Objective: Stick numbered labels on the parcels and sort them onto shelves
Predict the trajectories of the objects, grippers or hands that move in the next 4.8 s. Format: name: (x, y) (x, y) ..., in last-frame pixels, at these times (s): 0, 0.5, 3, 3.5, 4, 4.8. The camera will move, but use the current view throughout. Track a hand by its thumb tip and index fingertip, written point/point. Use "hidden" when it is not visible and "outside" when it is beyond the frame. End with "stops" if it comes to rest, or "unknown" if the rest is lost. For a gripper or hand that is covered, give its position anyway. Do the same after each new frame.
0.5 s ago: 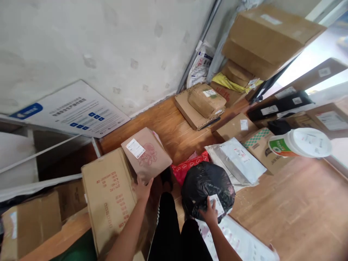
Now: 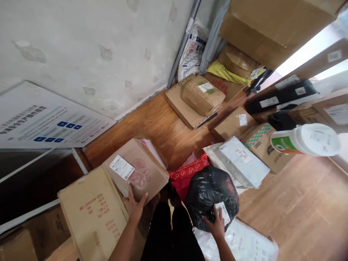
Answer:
cardboard box with red cartoon print: (136, 170) (139, 166) (168, 131) (160, 134) (166, 124) (176, 112)
left hand: (145, 191)/(129, 185) (150, 184)/(134, 177) (166, 140)/(156, 137) (167, 140)/(158, 138) (176, 131)/(166, 127) (190, 124)/(183, 118)
right hand: (204, 214)/(214, 205) (210, 208)/(219, 199) unknown

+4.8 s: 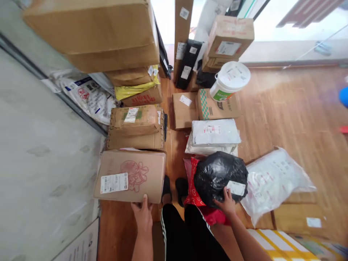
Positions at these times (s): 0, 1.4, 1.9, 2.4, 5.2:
cardboard box with red cartoon print: (130, 176) (170, 154) stops
pink plastic mailer bag: (215, 216) (229, 216) (231, 220) (246, 242) (220, 166)
left hand: (147, 193)/(137, 191) (211, 216)/(207, 211) (218, 239)/(215, 231) outside/(250, 259) (215, 156)/(216, 159)
right hand: (216, 197)/(224, 186) (224, 222)/(226, 231) (226, 229)/(223, 234) unknown

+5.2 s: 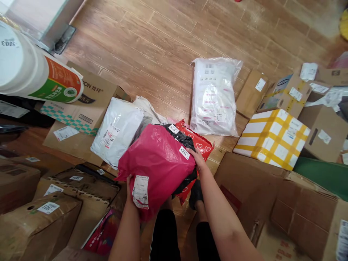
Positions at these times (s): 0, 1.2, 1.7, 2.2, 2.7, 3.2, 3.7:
pink plastic mailer bag: (156, 167) (169, 166) (162, 168) (165, 172) (160, 170) (167, 171) (164, 170)
left hand: (133, 174)/(141, 171) (146, 178)/(154, 177) (137, 182)/(147, 178) (146, 186)/(150, 182) (142, 183)/(144, 179) (149, 189)/(150, 184) (143, 185)/(132, 186)
right hand: (187, 148)/(187, 146) (204, 141)/(205, 139) (188, 159)/(199, 149) (197, 163)/(205, 154) (192, 162)/(201, 152) (200, 158)/(205, 148) (196, 160)/(203, 149)

